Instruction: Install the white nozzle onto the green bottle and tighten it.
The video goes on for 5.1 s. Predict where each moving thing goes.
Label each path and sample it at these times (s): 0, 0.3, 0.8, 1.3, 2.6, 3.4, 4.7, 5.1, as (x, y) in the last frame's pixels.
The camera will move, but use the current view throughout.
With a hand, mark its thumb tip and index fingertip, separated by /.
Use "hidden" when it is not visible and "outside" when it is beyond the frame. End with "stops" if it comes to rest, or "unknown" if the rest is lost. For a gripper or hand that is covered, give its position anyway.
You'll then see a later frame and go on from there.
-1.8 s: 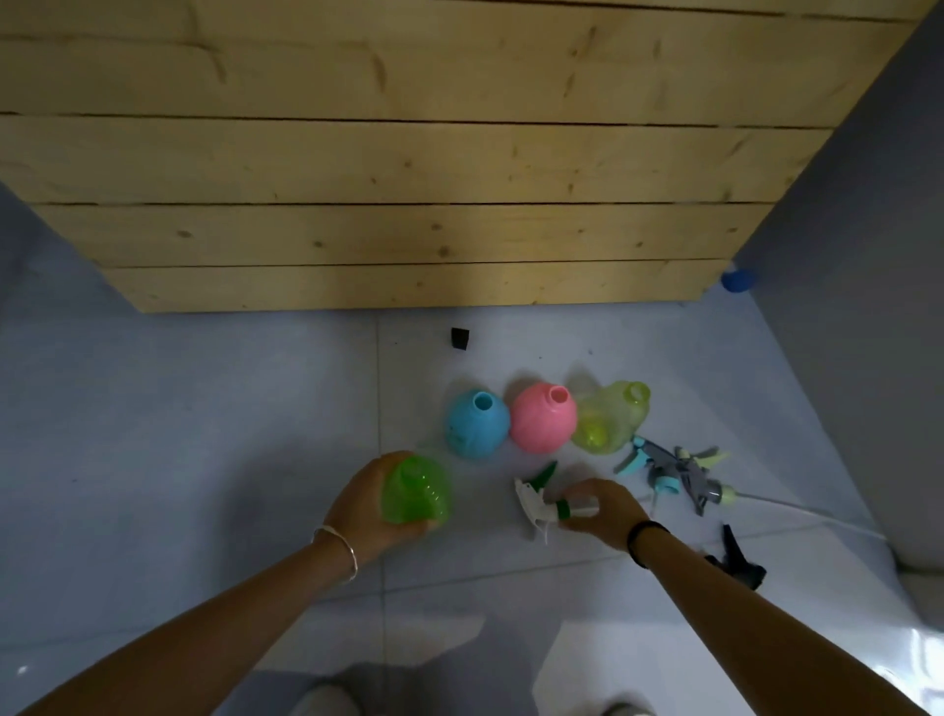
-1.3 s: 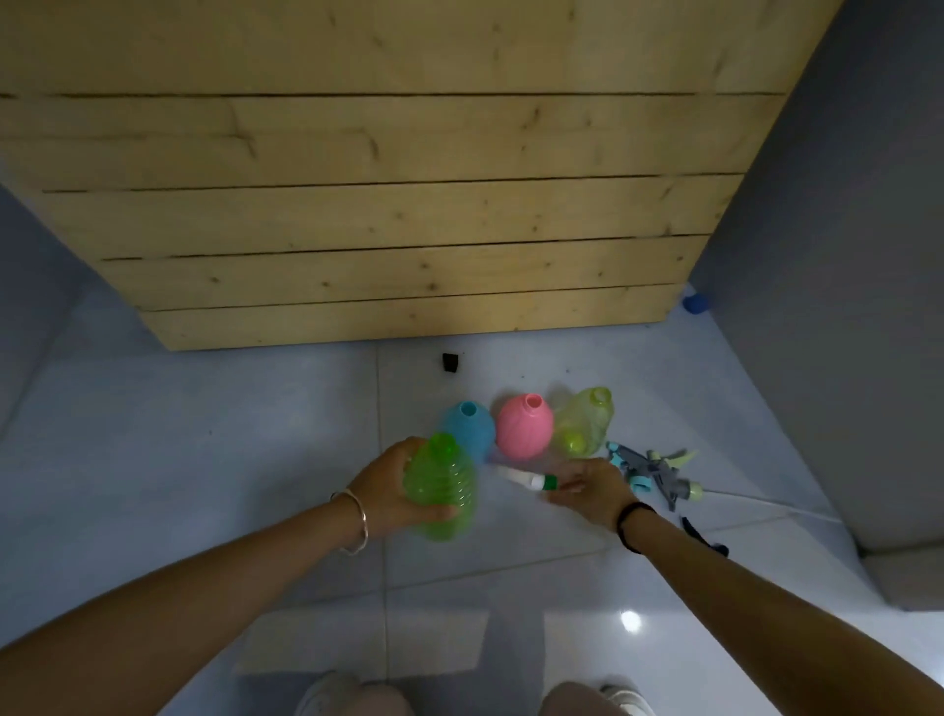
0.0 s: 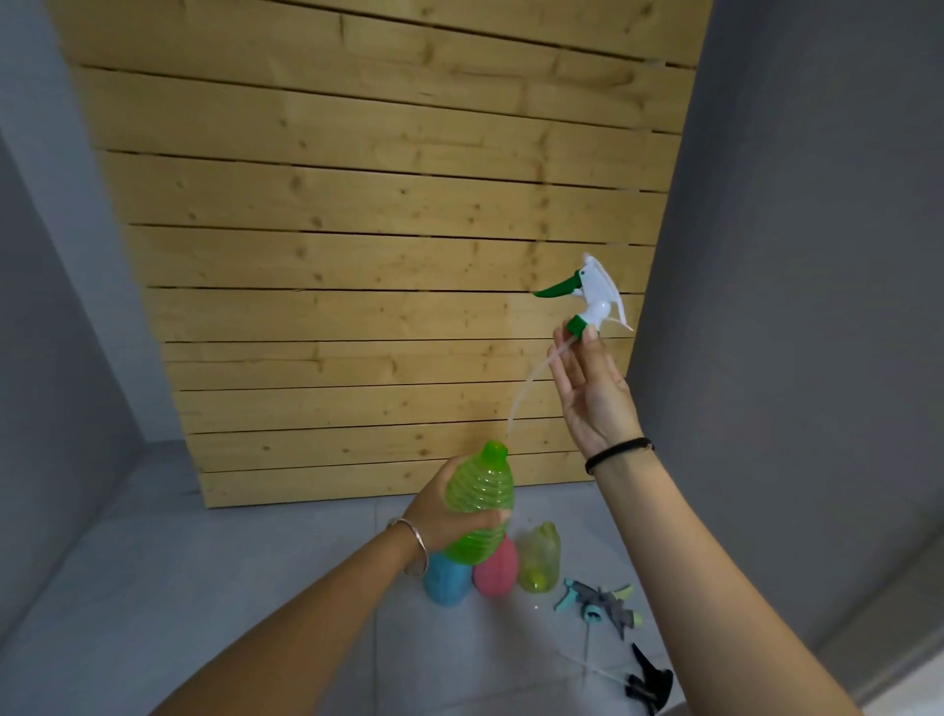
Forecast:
green ribbed bottle: (478, 505) (484, 490) (475, 476) (481, 458) (468, 428) (471, 429) (472, 427) (434, 437)
white nozzle with green trigger: (593, 292) (535, 332) (507, 378) (508, 360) (507, 325) (491, 322) (507, 323) (472, 357)
left hand: (508, 520)/(488, 468) (514, 505)/(491, 453) (505, 487)/(487, 440) (514, 465)/(475, 383) (503, 419)/(471, 340) (509, 421)/(466, 337) (500, 436)/(482, 400) (456, 436)/(434, 402)
right hand: (585, 332)/(571, 322) (534, 367)/(524, 356) (495, 416)/(482, 402) (491, 400)/(485, 394) (484, 354)/(473, 342) (478, 360)/(486, 344) (493, 358)/(486, 359) (456, 392)/(457, 375)

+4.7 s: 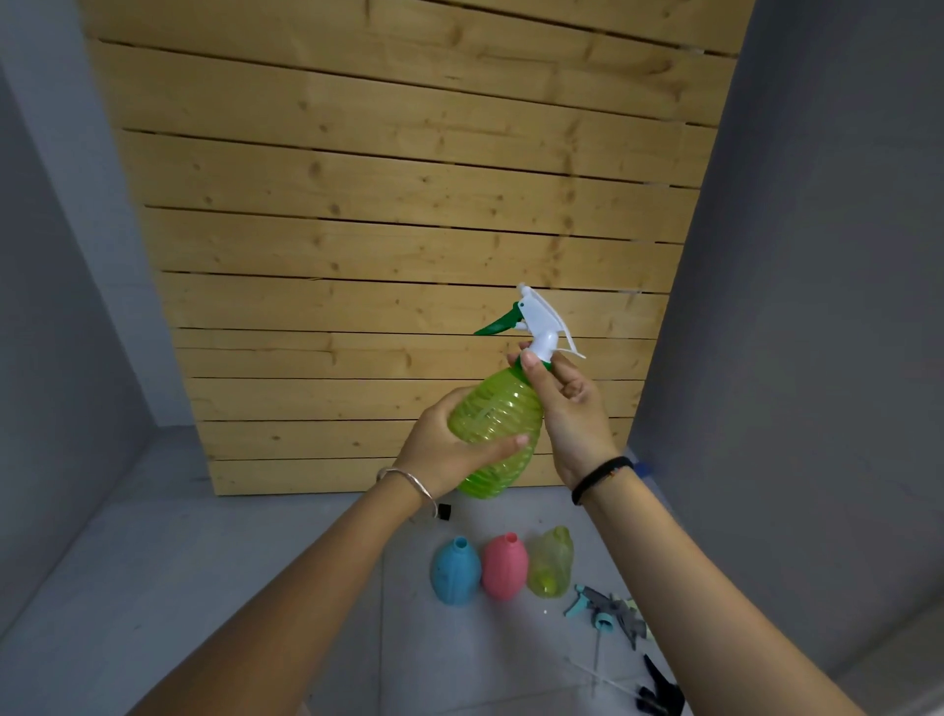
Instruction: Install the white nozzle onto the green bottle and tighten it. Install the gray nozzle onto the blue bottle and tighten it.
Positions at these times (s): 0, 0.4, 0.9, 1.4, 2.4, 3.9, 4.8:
green ribbed bottle: (496, 430) (456, 441) (418, 483) (404, 555) (412, 586) (406, 573) (406, 573)
white nozzle with green trigger: (538, 320) (498, 355) (433, 418) (405, 501) (413, 535) stops
blue bottle: (456, 571) (456, 571) (456, 571) (456, 571) (453, 566) (550, 539) (551, 595)
left hand: (524, 440)/(505, 400) (476, 438)/(453, 400) (432, 482)/(419, 444) (398, 488)/(410, 498) (412, 527)/(415, 530) (561, 548)/(565, 512) (564, 602)/(562, 571)
right hand: (519, 357)/(512, 357) (477, 391)/(478, 373) (430, 430)/(416, 436) (404, 500)/(394, 510) (453, 559)/(449, 538) (577, 503)/(578, 502) (589, 603)/(614, 614)

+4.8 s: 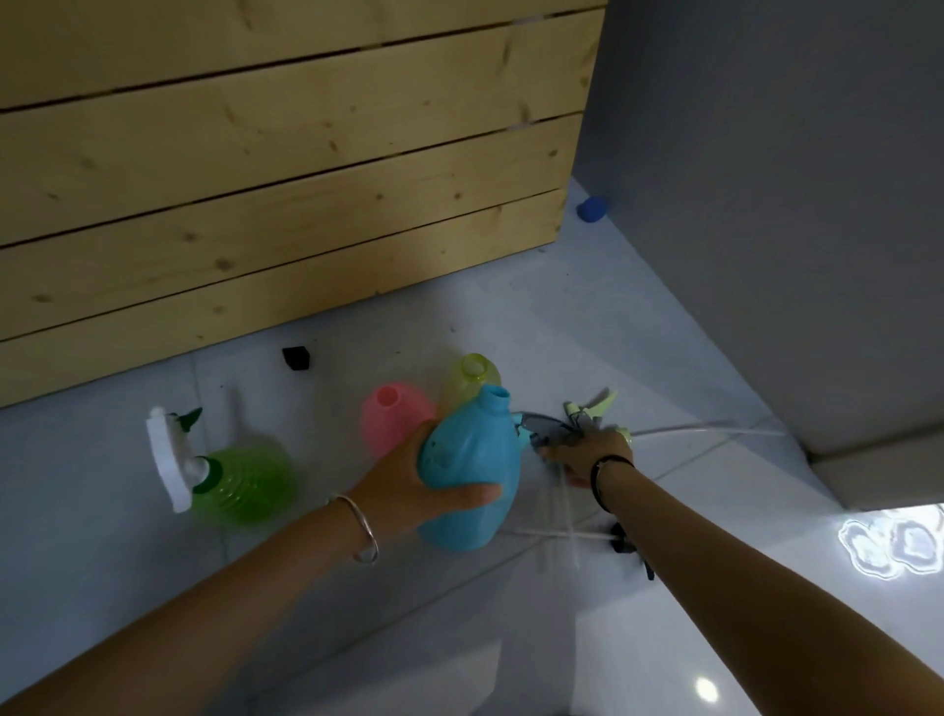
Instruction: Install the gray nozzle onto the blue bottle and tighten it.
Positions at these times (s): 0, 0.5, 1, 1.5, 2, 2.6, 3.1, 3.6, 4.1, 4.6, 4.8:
blue bottle: (470, 472) (455, 444) hidden hidden hidden hidden hidden hidden hidden hidden hidden
gray nozzle with blue trigger: (547, 431) (607, 225) hidden hidden hidden hidden hidden hidden hidden hidden hidden
left hand: (490, 495)/(481, 441) (493, 484)/(475, 375) unknown
right hand: (536, 436)/(571, 429) (608, 286)/(601, 275) unknown

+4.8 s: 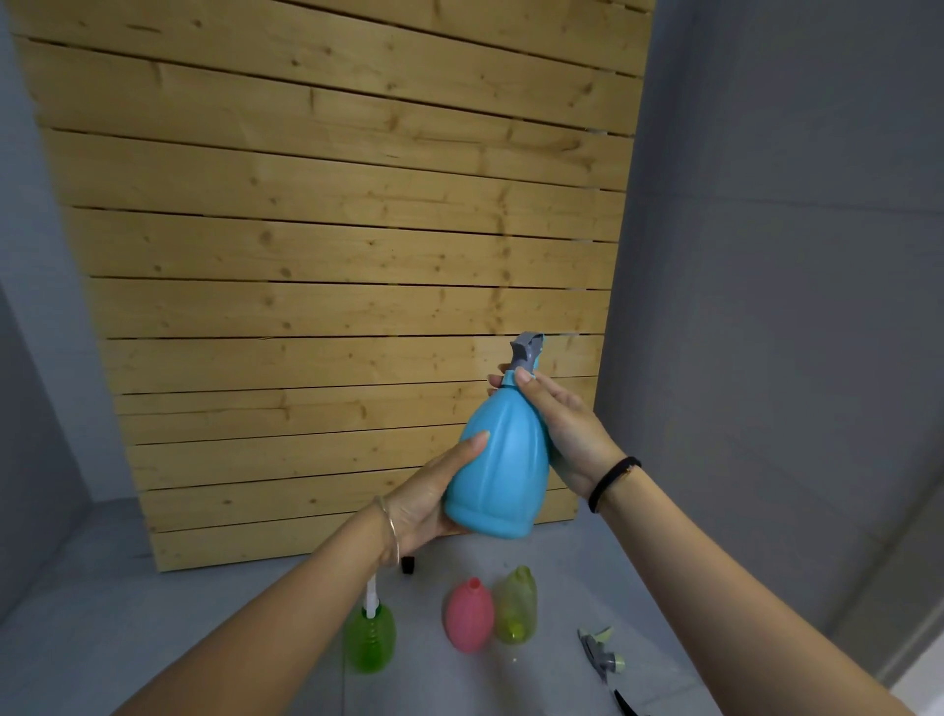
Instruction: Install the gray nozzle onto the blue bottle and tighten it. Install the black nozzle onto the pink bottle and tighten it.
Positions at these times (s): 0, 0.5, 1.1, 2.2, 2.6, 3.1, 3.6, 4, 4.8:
blue bottle: (499, 464) (488, 476) (484, 462) (436, 562) (422, 600) (422, 625) stops
gray nozzle with blue trigger: (527, 353) (511, 363) (510, 348) (450, 498) (429, 546) (422, 579) stops
pink bottle: (469, 616) (469, 616) (469, 616) (469, 616) (469, 616) (469, 616) (469, 616) (469, 616) (475, 588)
left hand: (498, 441)/(518, 447) (508, 474)/(509, 451) (505, 462)/(491, 425) (379, 518)/(378, 522) (371, 569)/(379, 586) (374, 581)/(381, 609) (374, 581)/(381, 607) (374, 571)/(365, 586) (438, 530)/(439, 521)
right hand: (514, 372)/(493, 373) (499, 386)/(481, 379) (493, 373)/(480, 362) (444, 479)/(428, 511) (423, 528)/(410, 557) (416, 567)/(407, 593) (413, 562)/(403, 584) (430, 556)/(422, 569) (472, 572)/(475, 560)

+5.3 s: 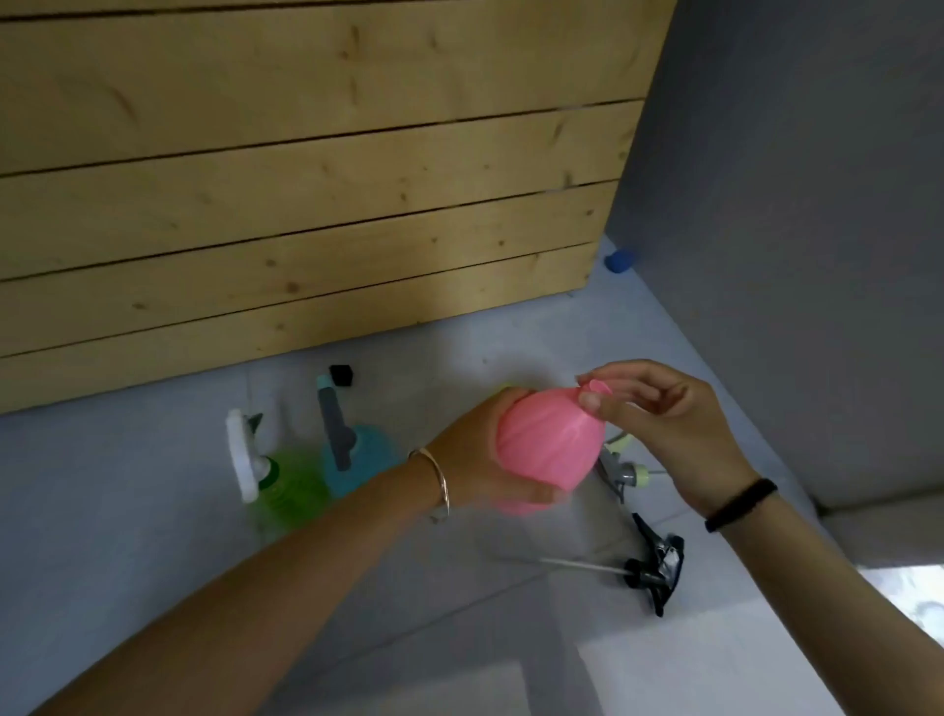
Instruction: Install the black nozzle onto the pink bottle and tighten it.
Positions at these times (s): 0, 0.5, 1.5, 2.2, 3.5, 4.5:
pink bottle: (547, 444) (577, 500) (554, 466) (452, 296) (417, 499) (547, 363)
black nozzle: (658, 565) (658, 565) (693, 486) hidden hidden hidden
left hand: (560, 497)/(550, 396) (607, 551)/(589, 467) (596, 532)/(576, 424) (600, 504)/(360, 74) unknown
right hand: (583, 406)/(584, 379) (680, 547)/(697, 550) (676, 478)/(673, 474) unknown

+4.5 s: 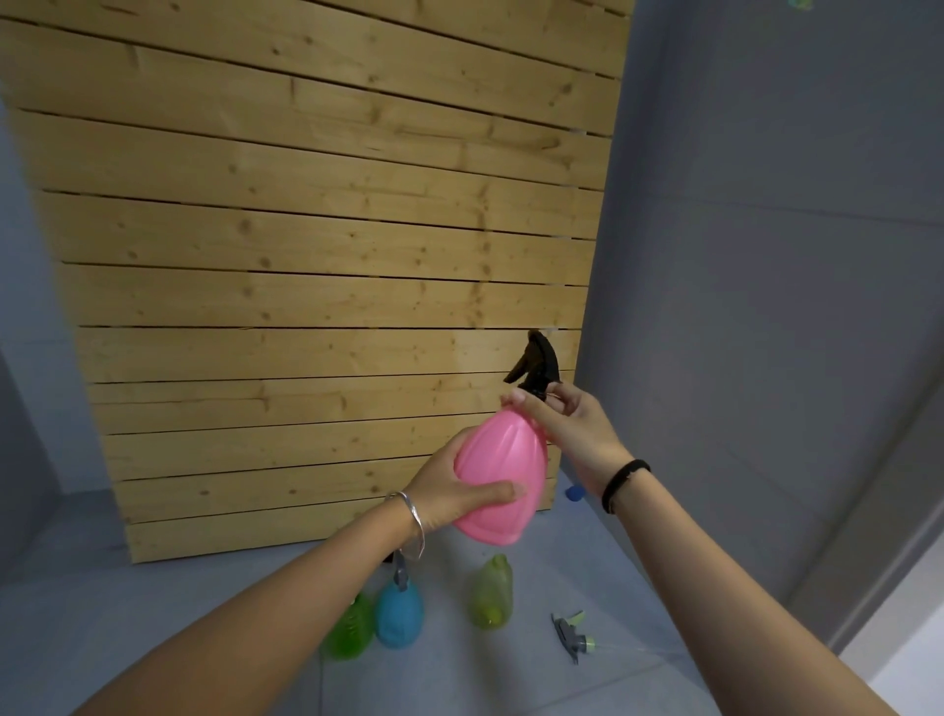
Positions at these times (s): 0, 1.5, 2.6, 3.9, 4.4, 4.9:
pink bottle: (500, 477) (500, 453) (505, 448) (463, 464) (448, 488) (451, 541)
black nozzle: (537, 365) (529, 347) (555, 342) (467, 359) (456, 417) (458, 496)
left hand: (520, 487)/(497, 422) (524, 461)/(494, 396) (519, 441)/(513, 414) (496, 465)/(470, 415) (466, 478)/(448, 451) (419, 557)/(401, 509)
right hand: (509, 394)/(514, 394) (503, 377)/(509, 370) (523, 360)/(518, 354) (454, 392)/(447, 376) (445, 409)/(435, 432) (455, 494)/(453, 515)

